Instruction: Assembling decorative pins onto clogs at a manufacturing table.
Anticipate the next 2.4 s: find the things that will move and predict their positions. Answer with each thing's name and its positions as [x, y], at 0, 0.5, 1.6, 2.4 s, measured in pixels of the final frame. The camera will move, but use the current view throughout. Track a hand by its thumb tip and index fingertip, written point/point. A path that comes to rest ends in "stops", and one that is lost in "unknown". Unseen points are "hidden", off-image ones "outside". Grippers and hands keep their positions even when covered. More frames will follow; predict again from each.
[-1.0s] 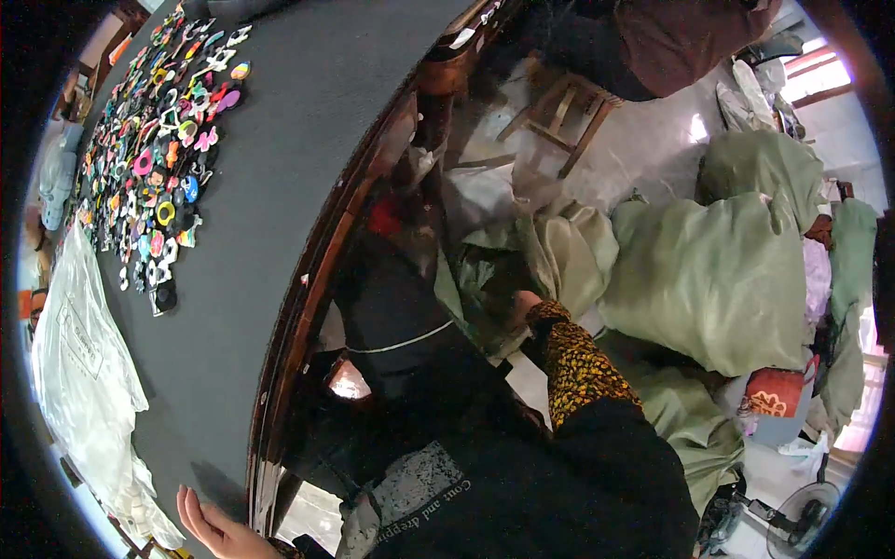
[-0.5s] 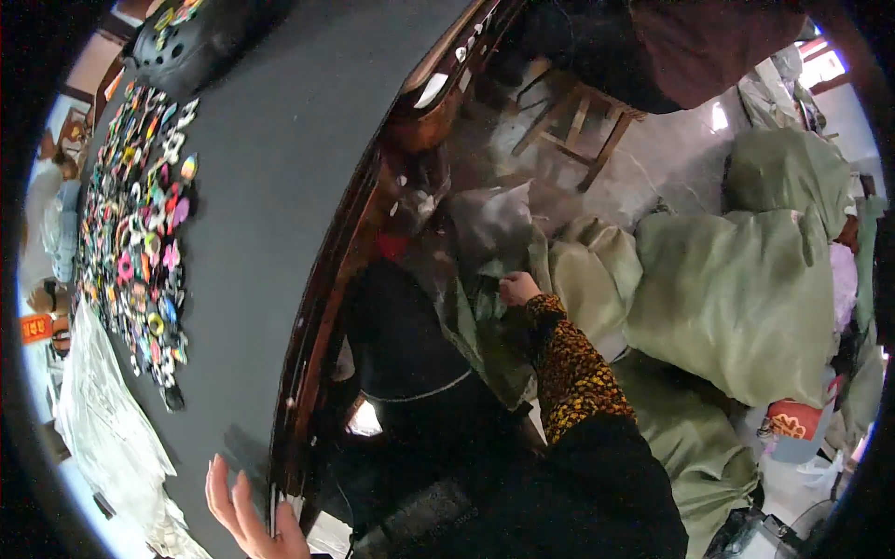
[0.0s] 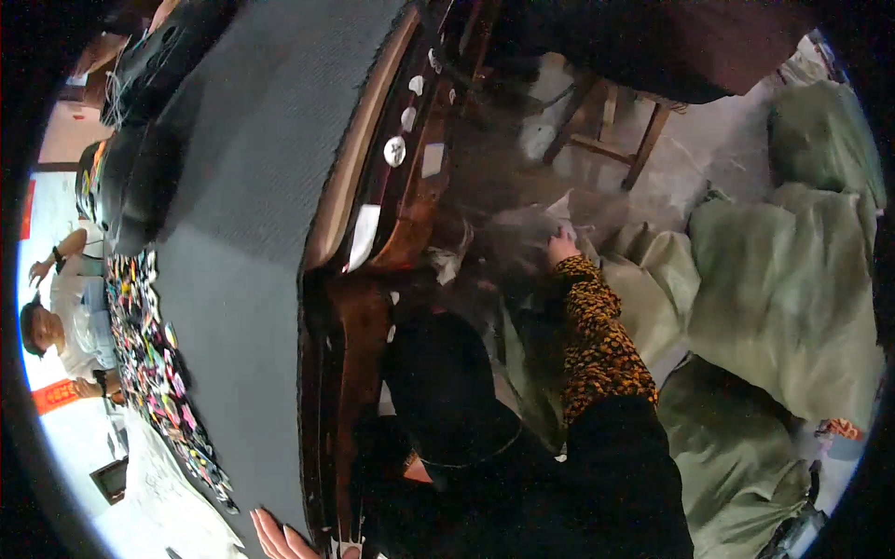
clear plastic bag: [529, 235] [520, 234] [553, 208] [495, 302]
left hand: [351, 547]/[282, 524] outside/[284, 541] [347, 558]/[278, 533] [350, 523]/[267, 483]
right hand: [544, 250]/[547, 236] [534, 243]/[538, 224] [540, 229]/[544, 231] [569, 273]/[573, 262]

